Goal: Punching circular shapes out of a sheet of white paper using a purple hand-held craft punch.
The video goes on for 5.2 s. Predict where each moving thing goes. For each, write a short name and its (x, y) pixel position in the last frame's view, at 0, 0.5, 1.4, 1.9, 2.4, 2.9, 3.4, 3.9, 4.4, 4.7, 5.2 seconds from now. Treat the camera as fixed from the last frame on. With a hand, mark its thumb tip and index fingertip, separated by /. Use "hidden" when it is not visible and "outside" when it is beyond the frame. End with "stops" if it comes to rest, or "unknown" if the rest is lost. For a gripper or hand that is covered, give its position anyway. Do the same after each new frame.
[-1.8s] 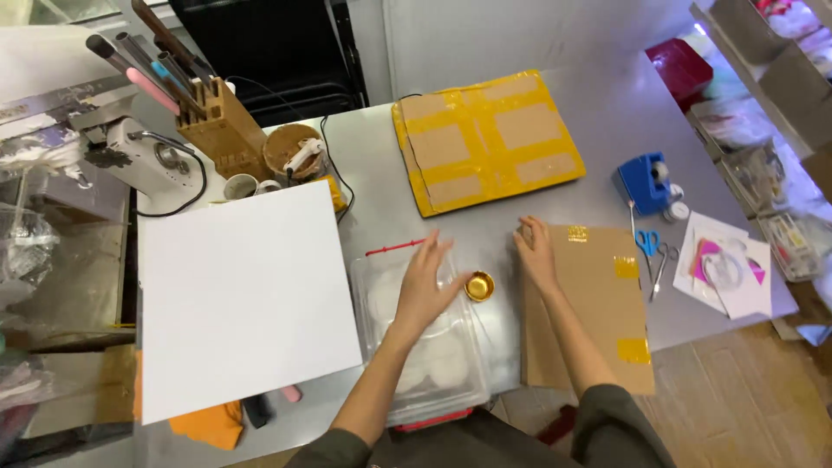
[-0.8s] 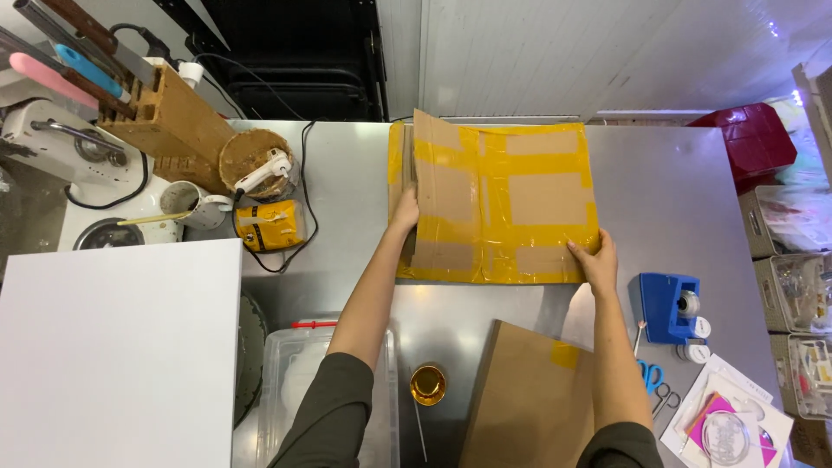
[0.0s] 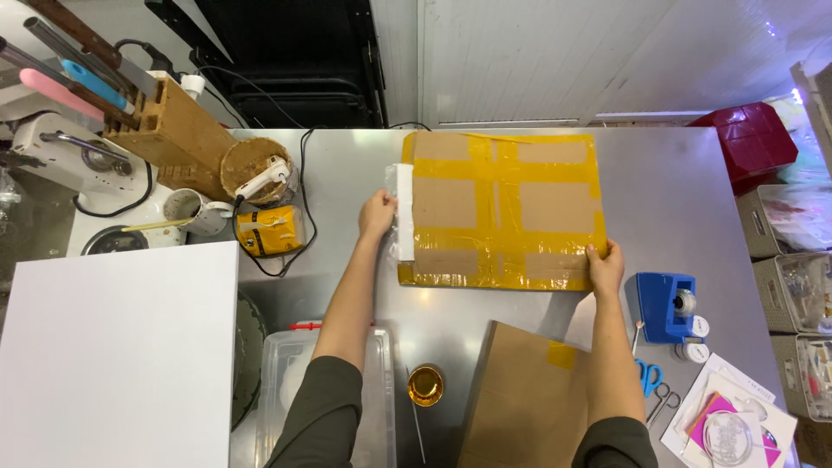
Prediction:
plastic pack of white paper: (400, 211) (372, 195) (326, 405) outside outside outside outside outside (440, 467) outside outside
brown cardboard with yellow tape tabs: (530, 396) (530, 396) (530, 396) (530, 396) (530, 396) (530, 396) (530, 396) (530, 396) (530, 396) (533, 456) outside
left hand: (394, 197)/(391, 200) (355, 190)/(344, 177) outside/(72, 426) outside outside outside outside/(492, 429) outside/(486, 461) outside outside outside
right hand: (588, 245)/(603, 237) (586, 245)/(602, 239) (456, 407)/(474, 347) outside outside outside outside outside outside outside outside

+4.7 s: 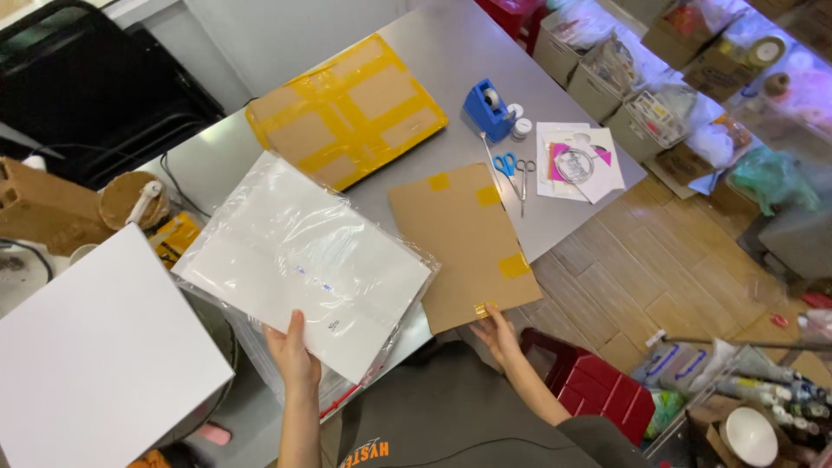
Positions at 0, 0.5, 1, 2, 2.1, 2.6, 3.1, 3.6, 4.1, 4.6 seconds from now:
plastic pack of white paper: (307, 264) (343, 280) (478, 383) (483, 435) (488, 424) (508, 373) (524, 327) (544, 333) (560, 344) (484, 308)
brown cardboard with yellow tape tabs: (463, 244) (534, 351) outside outside outside outside hidden hidden hidden hidden
purple craft punch: hidden hidden hidden outside outside outside outside outside outside (543, 431)
left hand: (298, 314)/(282, 299) (318, 333)/(307, 304) (429, 409)/(437, 372) outside/(447, 422) (449, 454)/(452, 414) (472, 397)/(472, 364) (488, 351)/(494, 322) (505, 350)/(509, 320) (521, 353)/(520, 324) (443, 331)/(443, 307)
right hand: (488, 307)/(484, 303) (538, 410)/(545, 390) outside outside outside outside outside outside outside (552, 439)/(568, 438)

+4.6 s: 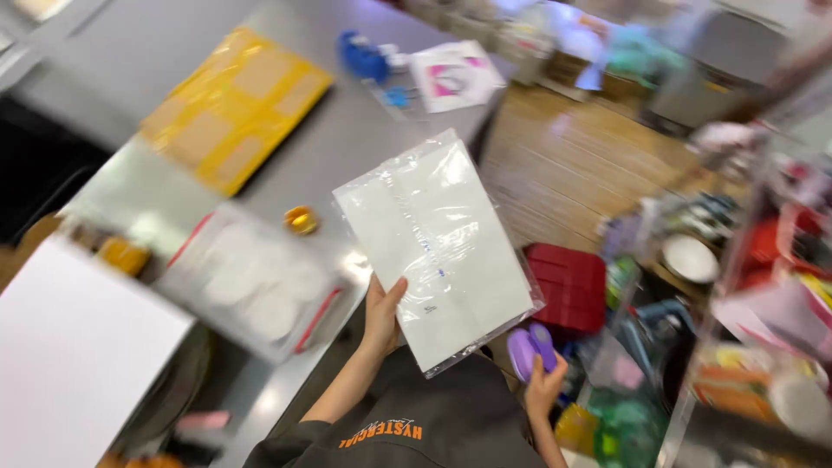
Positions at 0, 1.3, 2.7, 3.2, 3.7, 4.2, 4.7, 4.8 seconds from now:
plastic pack of white paper: (437, 250) (265, 236) (322, 243) (313, 245) (312, 244) (392, 124) (368, 145) (368, 145)
purple craft punch: (530, 351) (388, 191) stops
white paper sheet: hidden hidden hidden hidden hidden (111, 330) (144, 265) (179, 216)
left hand: (406, 281)/(401, 262) (204, 242)/(148, 221) (277, 280)/(273, 295) (244, 280)/(230, 276) (256, 277)/(258, 284) (62, 384)/outside (95, 340)/(68, 313) (149, 284)/(135, 258)
right hand: (539, 355)/(553, 350) (331, 210)/(335, 212) (353, 205)/(347, 202) (353, 206)/(354, 205) (355, 207)/(352, 205) (410, 107)/(412, 102) (342, 128)/(324, 81) (319, 173)/(259, 128)

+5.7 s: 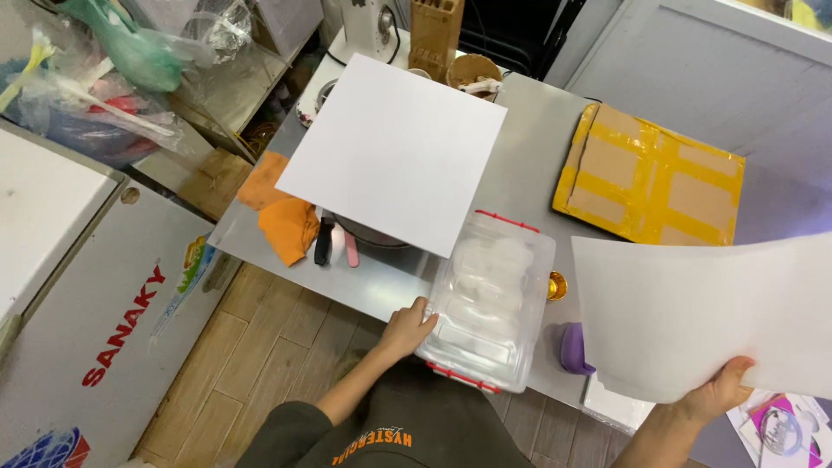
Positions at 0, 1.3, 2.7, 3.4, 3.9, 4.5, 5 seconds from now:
clear plastic box with red latches: (485, 302) outside hidden hidden hidden hidden hidden
white paper sheet: (702, 312) (368, 263) (342, 387) (462, 310) (481, 349) (470, 308) (460, 310)
small gold cup: (555, 286) (555, 286) (555, 286) (555, 286) (555, 286) (550, 224) (518, 174)
left hand: (436, 314)/(422, 306) outside (291, 341)/(295, 333) (439, 293)/(441, 282) (456, 315)/(458, 306) (428, 304)/(430, 293) (420, 309)/(418, 299)
right hand: (746, 360)/(749, 328) (370, 185)/(366, 173) (356, 406)/(381, 391) (465, 338)/(469, 334) (554, 319)/(588, 299) (544, 235)/(552, 207) (505, 194)/(524, 159)

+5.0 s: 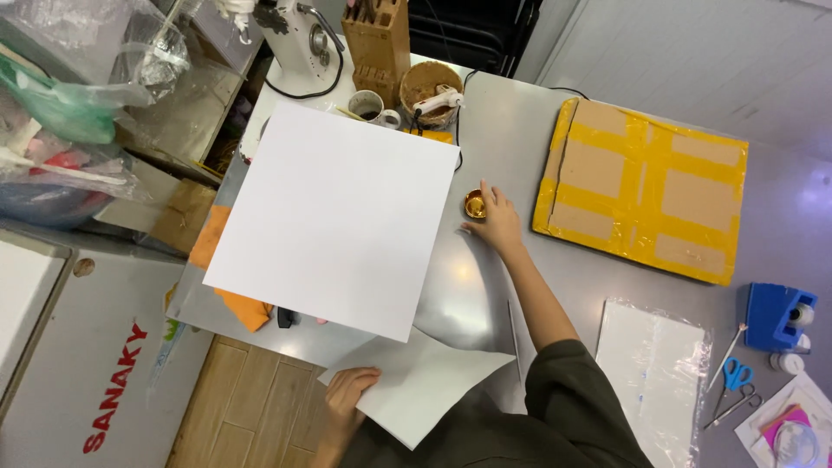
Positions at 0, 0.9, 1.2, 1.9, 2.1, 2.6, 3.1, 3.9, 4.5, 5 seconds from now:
purple craft punch: (580, 369) (580, 369) (580, 369) (580, 369) (580, 369) (580, 369) (580, 369) (573, 365) (569, 330) (592, 344)
white paper sheet: (419, 381) (435, 394) (481, 389) (512, 331) (521, 323) (525, 336) (514, 312) (513, 320) (476, 289) (514, 301)
thin white stick: (515, 341) (525, 223) (505, 205) stops
left hand: (376, 385)/(372, 377) (389, 389)/(385, 382) (436, 382)/(429, 370) (477, 323)/(472, 315) (478, 320)/(475, 308) (477, 307)/(479, 301) (469, 312)/(469, 303) (460, 289)/(458, 288) (436, 283)/(433, 277) (465, 291)/(462, 286)
right hand: (466, 225)/(482, 185) (515, 256)/(510, 245) (535, 422)/(517, 359) (529, 350)/(531, 343) (532, 346)/(533, 338) (543, 349)/(546, 342) (535, 338)/(535, 330) (551, 368)/(581, 339) (568, 340)/(589, 321) (552, 338)/(551, 318)

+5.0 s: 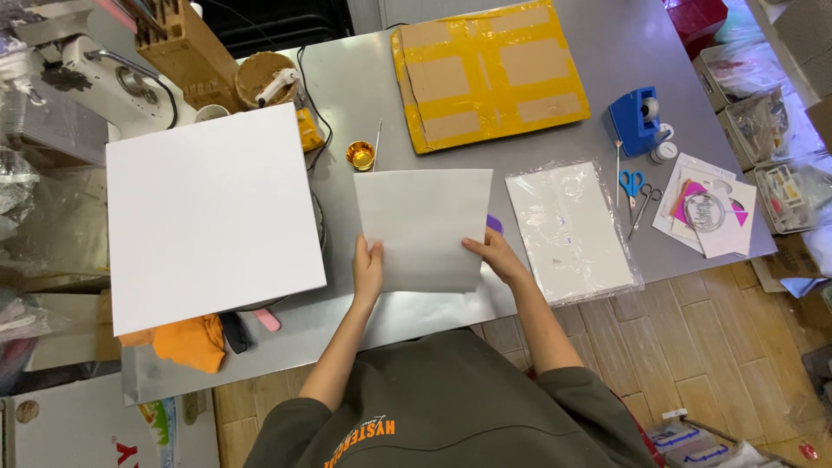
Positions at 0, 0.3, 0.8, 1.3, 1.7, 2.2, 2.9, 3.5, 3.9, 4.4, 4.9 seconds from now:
purple craft punch: (494, 226) (494, 226) (494, 226) (494, 226) (494, 226) (494, 226) (494, 226) (473, 229) (388, 241) (392, 237) (389, 228)
white paper sheet: (422, 229) (437, 236) (394, 265) (386, 243) (408, 256) (401, 276) (444, 238) (544, 265) (466, 269) (439, 281) (441, 288)
left hand: (377, 242)/(375, 239) (393, 242)/(391, 235) (370, 269)/(361, 259) (350, 267)/(338, 256) (373, 262)/(371, 249) (378, 260)/(366, 243) (414, 264)/(413, 260) (456, 236)/(469, 224) (382, 233)/(379, 220) (378, 205)/(376, 207) (372, 198)/(380, 215)
right hand: (463, 241)/(461, 227) (466, 245)/(464, 243) (436, 273)/(431, 263) (452, 266)/(456, 231) (442, 266)/(450, 248) (440, 264)/(437, 254) (485, 257)/(481, 262) (568, 284)/(564, 279) (493, 271)/(493, 273) (462, 278)/(465, 282) (462, 282)/(466, 287)

